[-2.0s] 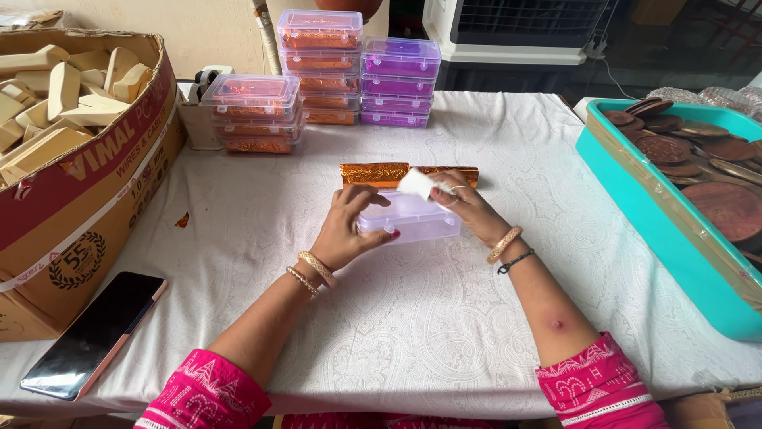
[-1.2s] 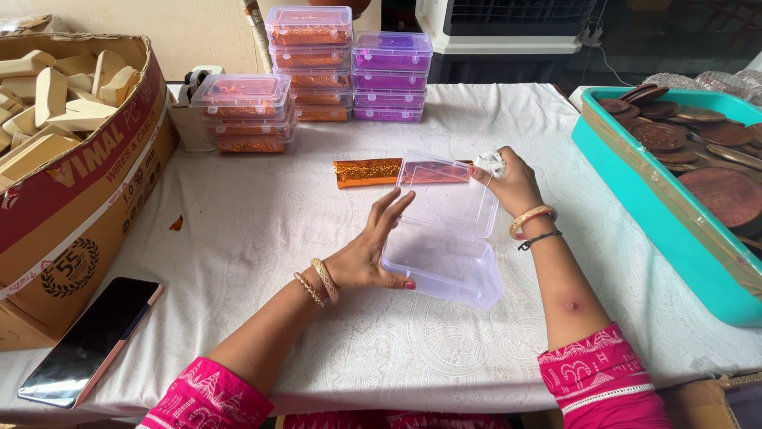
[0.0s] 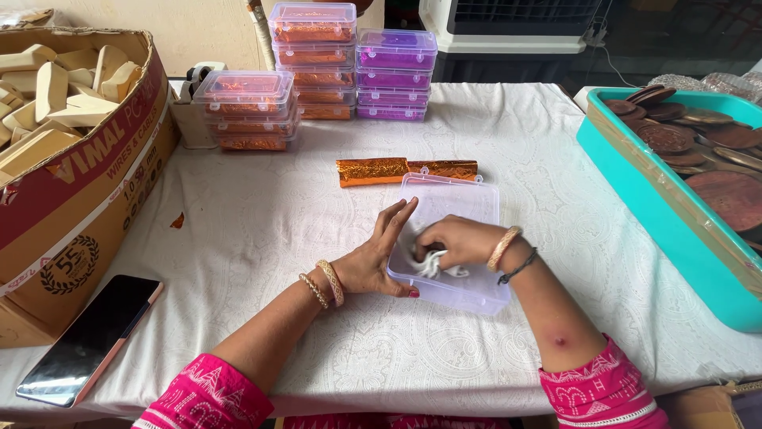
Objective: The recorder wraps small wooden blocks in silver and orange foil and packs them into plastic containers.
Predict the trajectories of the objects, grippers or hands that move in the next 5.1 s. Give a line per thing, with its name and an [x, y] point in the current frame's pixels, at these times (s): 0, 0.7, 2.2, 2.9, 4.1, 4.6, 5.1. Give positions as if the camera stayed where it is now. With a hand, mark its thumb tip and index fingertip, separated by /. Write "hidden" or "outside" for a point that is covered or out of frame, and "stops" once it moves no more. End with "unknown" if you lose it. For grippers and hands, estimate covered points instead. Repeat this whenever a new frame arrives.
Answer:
clear plastic container with hinged lid: [450, 256] [445, 251] [439, 229] stops
white cloth: [431, 259] [453, 206] [560, 163] stops
orange foil-wrapped block: [373, 172] [373, 172] [373, 171] [378, 172] [449, 234] stops
left hand: [413, 302]/[414, 199] [413, 301]/[416, 202] [355, 184]/[349, 153] [369, 190]/[365, 169] [436, 259]/[434, 232] [428, 263]/[428, 232] [425, 263]/[423, 234]
right hand: [435, 267]/[420, 256] [487, 199]/[476, 191] [466, 191]/[457, 157] [471, 177]/[466, 152] [479, 193]/[472, 189] [484, 229]/[482, 225] [479, 231]/[483, 229]

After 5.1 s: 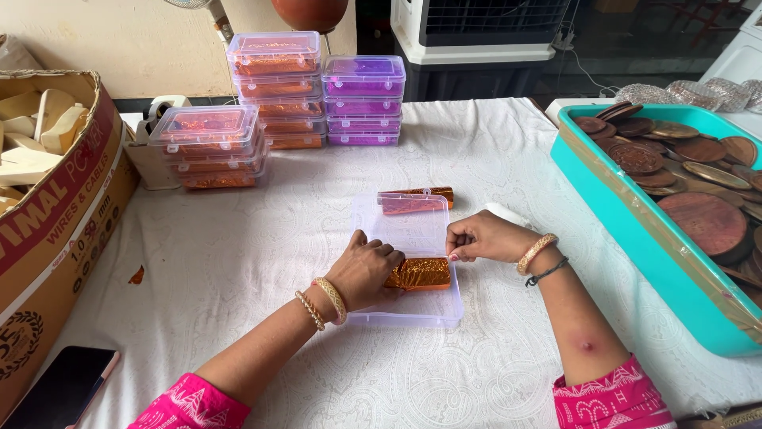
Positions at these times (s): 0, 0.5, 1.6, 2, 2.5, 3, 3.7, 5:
orange foil-wrapped block: [414, 274] [415, 271] [411, 273] [408, 274] [409, 271] [408, 270] [406, 275] [399, 282]
orange foil-wrapped block: [416, 201] [416, 201] [416, 201] [416, 201] [416, 201] [416, 201] [416, 201] [502, 167]
left hand: [398, 297]/[395, 266] [397, 295]/[402, 257] [394, 297]/[402, 254] [389, 299]/[398, 256] [387, 295]/[390, 246] [391, 297]/[375, 243] [395, 303]/[371, 244] [391, 230]/[364, 218]
right hand: [452, 261]/[456, 258] [564, 198]/[570, 199] [443, 250]/[438, 231] [430, 293]/[422, 255] [433, 290]/[434, 258] [433, 292]/[432, 255] [467, 208]/[465, 187] [506, 191]/[516, 168]

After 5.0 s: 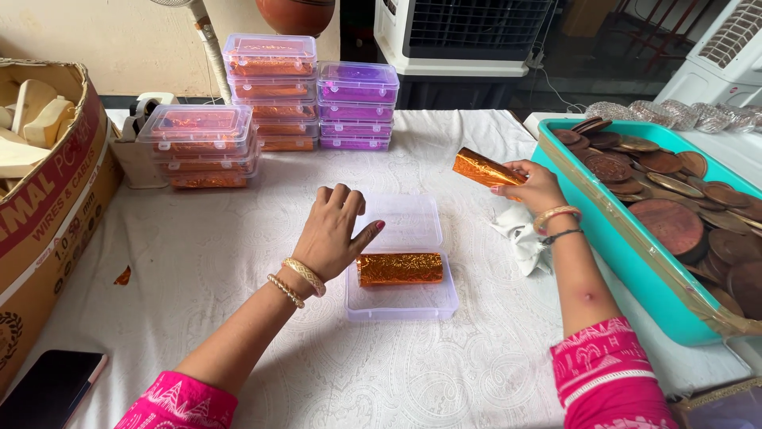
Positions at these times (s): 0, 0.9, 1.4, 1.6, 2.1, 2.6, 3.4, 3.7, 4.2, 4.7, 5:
orange foil-wrapped block: [488, 170] [414, 286] [412, 292] [411, 295] [407, 296] [399, 294] stops
left hand: [385, 226]/[360, 215] [389, 302]/[395, 272] [387, 309]/[397, 278] [386, 310]/[397, 281] [386, 314]/[397, 285] [376, 258]/[377, 258] [333, 188]/[358, 202] [373, 305]/[388, 257] [339, 333]/[393, 260] [341, 328]/[391, 254] [343, 329]/[391, 254]
right hand: [490, 194]/[499, 173] [419, 307]/[412, 269] [421, 314]/[412, 273] [424, 311]/[418, 279] [422, 299]/[416, 286] [428, 291]/[427, 275] [480, 221]/[459, 217] [438, 274]/[433, 255] [433, 323]/[420, 263] [429, 317]/[422, 256] [428, 311]/[421, 256]

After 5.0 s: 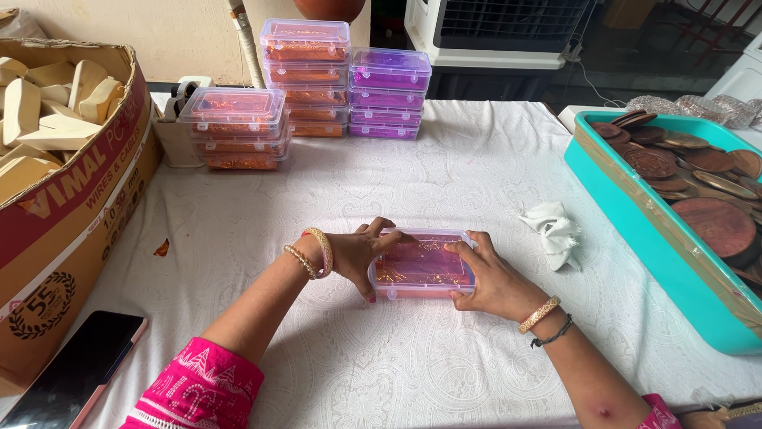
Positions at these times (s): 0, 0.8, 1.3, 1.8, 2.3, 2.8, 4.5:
clear plastic container with hinged lid: [423, 263] [423, 215] [380, 174] [240, 89] [235, 89] [231, 99] [231, 99]
white cloth: [551, 234] [551, 234] [551, 234] [551, 234] [551, 234] [551, 234] [532, 237]
orange foil-wrapped block: [421, 251] [417, 203] hidden hidden hidden hidden hidden
orange foil-wrapped block: [421, 276] [423, 229] hidden hidden hidden hidden hidden
left hand: [366, 311]/[416, 240] [374, 258]/[402, 192] [384, 196]/[395, 166] [247, 110]/[255, 87] [251, 116]/[246, 86] [305, 201]/[294, 186] outside
right hand: [451, 299]/[446, 244] [473, 198]/[460, 189] [440, 161]/[415, 163] [408, 212]/[402, 211] [405, 214]/[400, 214] [406, 217]/[400, 214] [507, 222]/[509, 215]

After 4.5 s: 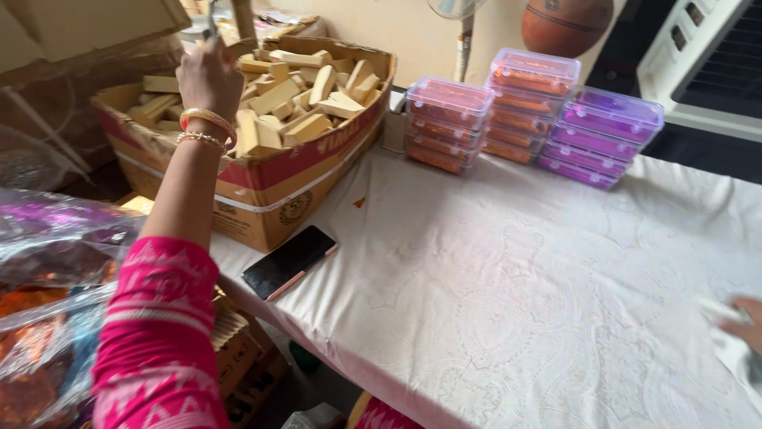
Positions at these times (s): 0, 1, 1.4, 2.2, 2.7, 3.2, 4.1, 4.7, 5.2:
white cloth: [738, 346] [582, 284] [608, 283] [579, 275] [580, 273] [586, 273] [585, 265] [593, 270] [631, 294]
small wooden block: [214, 42] [546, 269] [514, 253] stops
small wooden block: hidden hidden hidden hidden hidden hidden hidden [314, 48] [509, 114]
left hand: [230, 65]/[232, 63] [537, 255]/[538, 231] [500, 233]/[502, 230] [269, 95]/[270, 81] [282, 113]/[282, 88] [290, 91]/[268, 66] [334, 111]/[324, 92] [321, 78]/[313, 71] [480, 132]/[480, 112]
right hand: [702, 312]/[709, 306] [548, 302]/[553, 297] [602, 282]/[611, 273] [578, 311]/[591, 285] [576, 307]/[585, 284] [577, 307]/[588, 284] [574, 307]/[586, 284] [576, 305]/[586, 282] [585, 322]/[581, 299]

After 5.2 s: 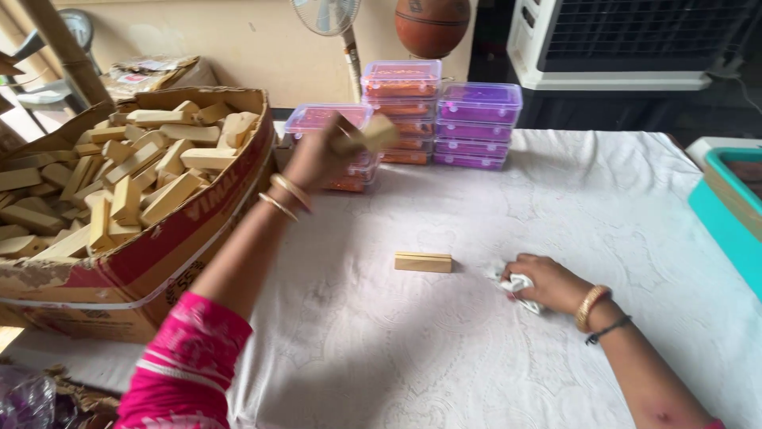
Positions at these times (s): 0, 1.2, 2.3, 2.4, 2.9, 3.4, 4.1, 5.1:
white cloth: [519, 287] [536, 267] [522, 272] [521, 272] [521, 272] [520, 269] [529, 273] [522, 271]
small wooden block: [424, 262] [424, 262] [435, 251] [434, 252] [438, 232] stops
small wooden block: [366, 137] [444, 232] [438, 226] stops
left hand: [360, 151]/[354, 132] [428, 218]/[428, 216] [426, 260]/[423, 241] [426, 266]/[421, 243] [431, 232]/[426, 220] [429, 239]/[434, 218] [259, 127]/[264, 120] [322, 162]/[323, 155]
right hand: [509, 304]/[501, 283] [514, 261]/[527, 255] [500, 269]/[517, 257] [501, 269]/[516, 260] [500, 269]/[514, 257] [499, 267]/[512, 262] [507, 270]/[525, 256] [501, 261]/[514, 258]

